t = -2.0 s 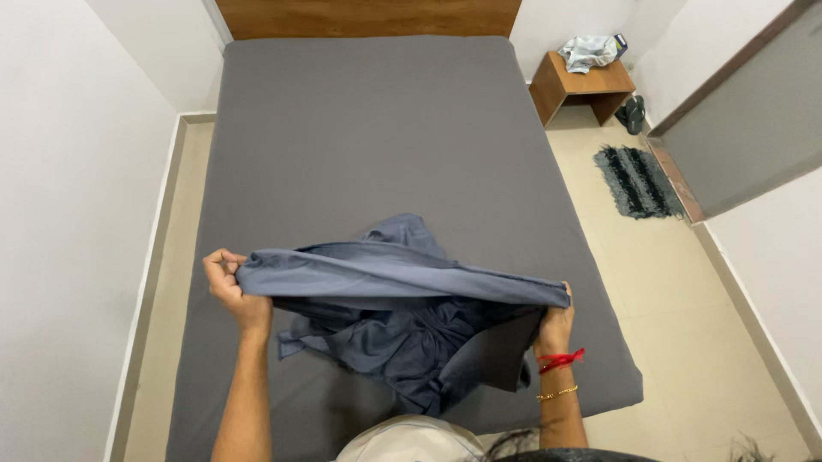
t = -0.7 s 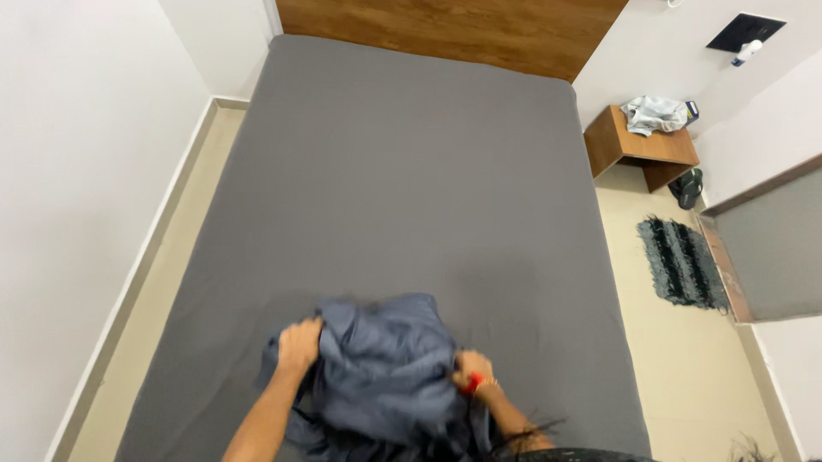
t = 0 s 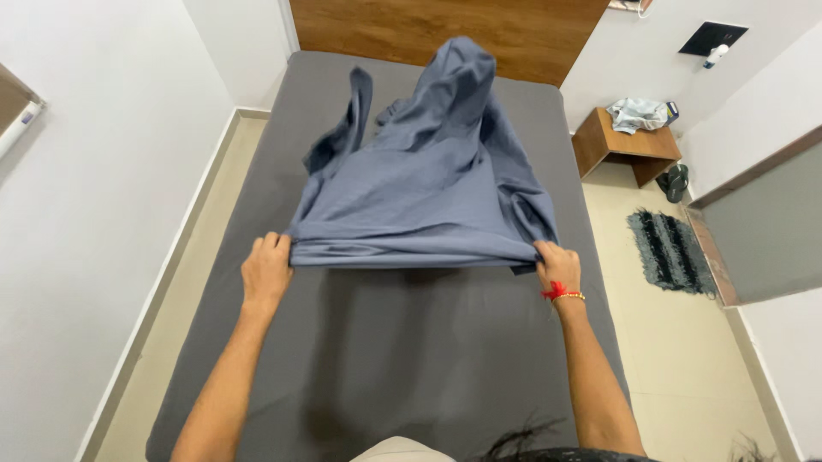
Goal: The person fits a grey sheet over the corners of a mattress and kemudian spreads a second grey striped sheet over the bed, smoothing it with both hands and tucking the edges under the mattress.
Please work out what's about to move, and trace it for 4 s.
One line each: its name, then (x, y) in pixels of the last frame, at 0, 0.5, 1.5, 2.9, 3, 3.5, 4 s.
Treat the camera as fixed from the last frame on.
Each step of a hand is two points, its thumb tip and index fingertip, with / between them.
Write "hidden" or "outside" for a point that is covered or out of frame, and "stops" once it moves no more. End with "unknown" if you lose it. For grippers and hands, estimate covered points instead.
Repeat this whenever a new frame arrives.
blue-grey striped bed sheet: (424, 180) (428, 222) (425, 219) (391, 251) (389, 248) (393, 228) (370, 223)
left hand: (283, 259)/(287, 243) (326, 323)/(335, 307) (356, 316)/(363, 301) (371, 370)/(358, 327) (381, 345)/(377, 322) (229, 304)/(232, 285) (292, 288)/(276, 296)
right hand: (540, 260)/(535, 245) (520, 337)/(509, 315) (418, 331)/(414, 310) (408, 348)/(393, 332) (400, 342)/(387, 328) (485, 287)/(482, 289) (366, 327)/(385, 286)

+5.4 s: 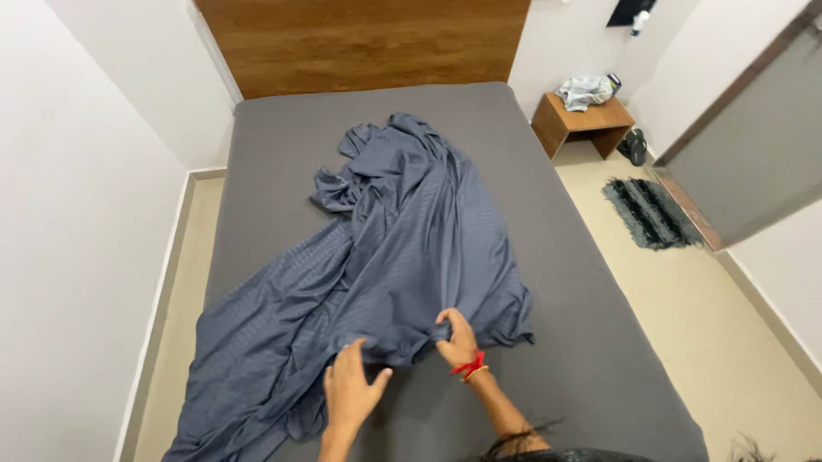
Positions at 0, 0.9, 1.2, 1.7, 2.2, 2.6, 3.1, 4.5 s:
blue-grey striped bed sheet: (392, 263) (391, 251) (385, 248) (431, 234) (438, 244) (428, 250) (407, 243) (407, 248)
left hand: (386, 372)/(359, 338) (388, 309)/(385, 297) (312, 318)/(305, 320) (459, 302)/(438, 284) (367, 326)/(366, 307) (489, 292)/(485, 283) (387, 307)/(387, 295) (286, 364)/(280, 354)
right hand: (442, 335)/(440, 323) (517, 267)/(519, 259) (505, 269)/(510, 252) (717, 194)/(715, 190) (745, 265)/(748, 262) (522, 310)/(516, 262) (533, 251)/(527, 250) (527, 271)/(531, 281)

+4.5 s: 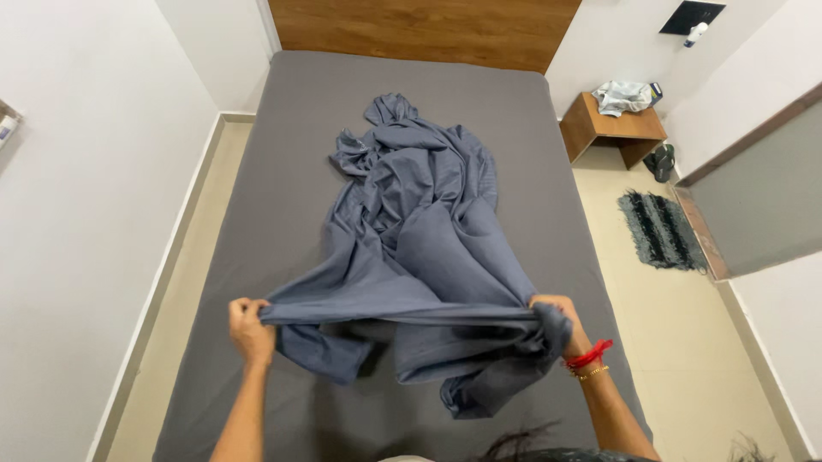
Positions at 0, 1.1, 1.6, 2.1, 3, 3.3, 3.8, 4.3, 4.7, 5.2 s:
blue-grey striped bed sheet: (417, 244) (370, 100) (379, 169) (408, 219) (452, 273) (442, 280) (443, 284) (491, 262) (516, 256) (516, 274)
left hand: (270, 317)/(266, 306) (48, 145)/(51, 136) (90, 275)/(92, 275) (129, 359)/(128, 342) (398, 405)/(397, 402) (319, 374)/(303, 358) (359, 335)/(363, 331) (358, 363)/(337, 354) (377, 365)/(355, 354) (499, 461)/(496, 454)
right hand: (530, 305)/(532, 317) (590, 145)/(591, 132) (591, 211)/(584, 199) (594, 300)/(595, 284) (367, 310)/(370, 307) (350, 355)/(342, 352) (370, 328)/(369, 329) (402, 336)/(399, 305) (434, 335)/(437, 323) (450, 339)/(473, 303)

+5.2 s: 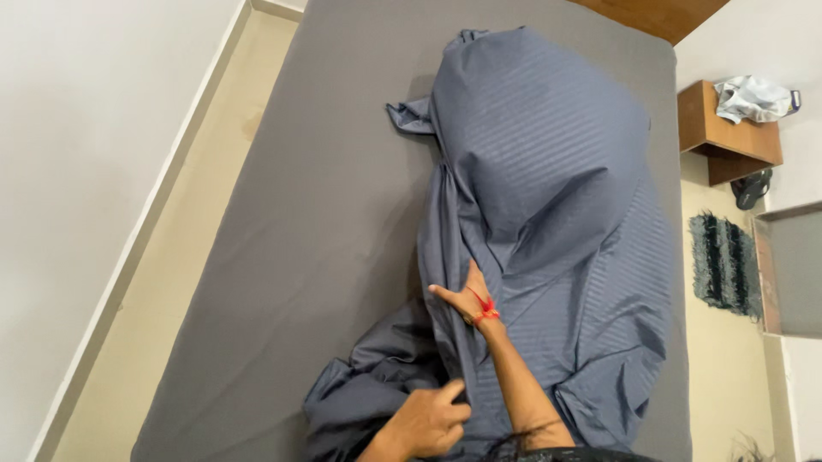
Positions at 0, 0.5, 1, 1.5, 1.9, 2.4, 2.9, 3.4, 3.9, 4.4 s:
blue-grey striped bed sheet: (533, 244) (512, 239) (471, 173) (473, 170) (498, 202) (508, 230) (522, 184) (517, 133) (528, 195) (531, 154)
left hand: (457, 425)/(455, 417) (363, 385)/(363, 377) (205, 131)/(171, 104) (327, 302)/(291, 290) (358, 323)/(346, 321) (156, 371)/(112, 396) (355, 363)/(336, 342) (313, 297)/(310, 291) (328, 379)/(307, 387) (238, 275)/(243, 275)
right hand: (438, 287)/(474, 259) (492, 330)/(498, 307) (360, 32)/(367, 6) (417, 320)/(436, 281) (439, 407)/(451, 369) (559, 390)/(551, 368) (557, 357)/(557, 336) (579, 273)/(579, 258) (590, 375)/(599, 352) (455, 316)/(454, 267)

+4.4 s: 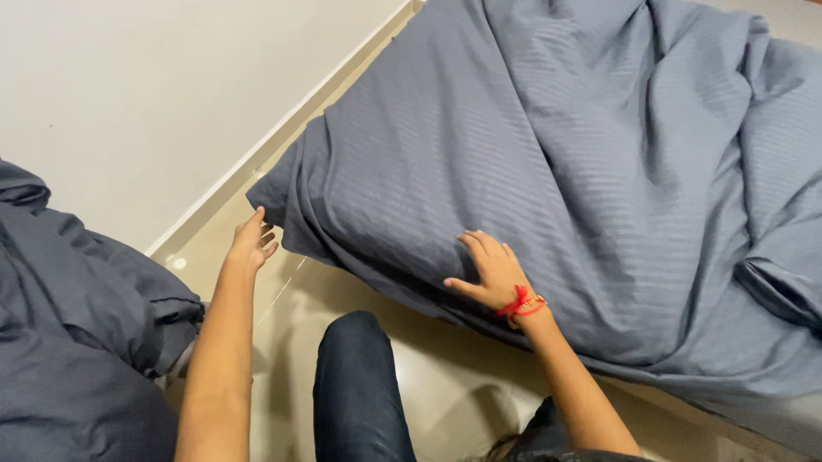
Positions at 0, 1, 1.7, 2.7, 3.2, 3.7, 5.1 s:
blue-grey striped bed sheet: (565, 180) (574, 191) (578, 192) (550, 237) (524, 214) (532, 221) (540, 221)
left hand: (261, 207)/(264, 216) (344, 229)/(333, 204) (317, 267)/(315, 263) (261, 257)/(254, 246) (470, 272)/(473, 233) (498, 296)/(513, 254) (414, 276)/(406, 243)
right hand: (447, 283)/(462, 235) (461, 265)/(471, 255) (487, 330)/(500, 324) (585, 454)/outside (648, 443)/outside outside (662, 358)/(699, 362)

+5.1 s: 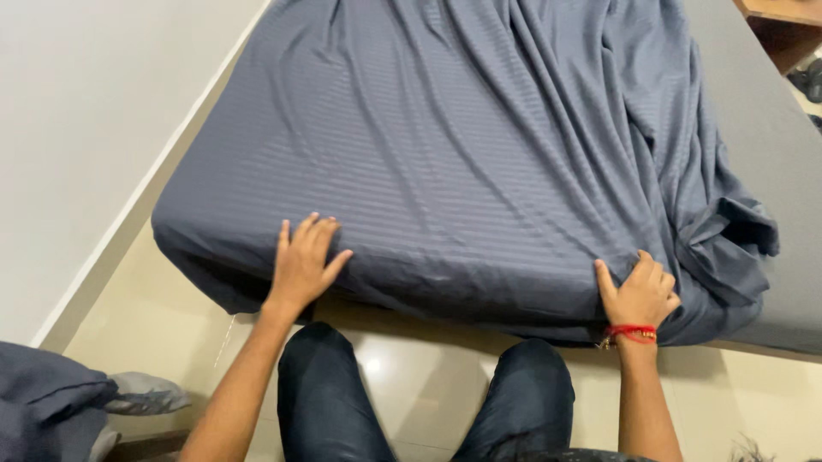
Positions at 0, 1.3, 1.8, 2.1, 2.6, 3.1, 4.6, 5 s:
blue-grey striped bed sheet: (475, 167) (505, 186) (527, 194) (517, 188) (487, 170) (470, 159) (497, 184) (492, 191)
left hand: (349, 252)/(333, 223) (299, 213)/(288, 183) (313, 217)/(304, 187) (323, 218)/(312, 185) (206, 229)/(198, 212) (166, 226)/(166, 219) (285, 309)/(279, 286) (279, 316)/(280, 310)
right hand: (605, 267)/(638, 262) (640, 276)/(681, 288) (688, 278)/(708, 289) (522, 251)/(556, 230) (518, 243)/(532, 245) (566, 237)/(579, 247) (432, 362)/(445, 335) (461, 357)/(466, 343)

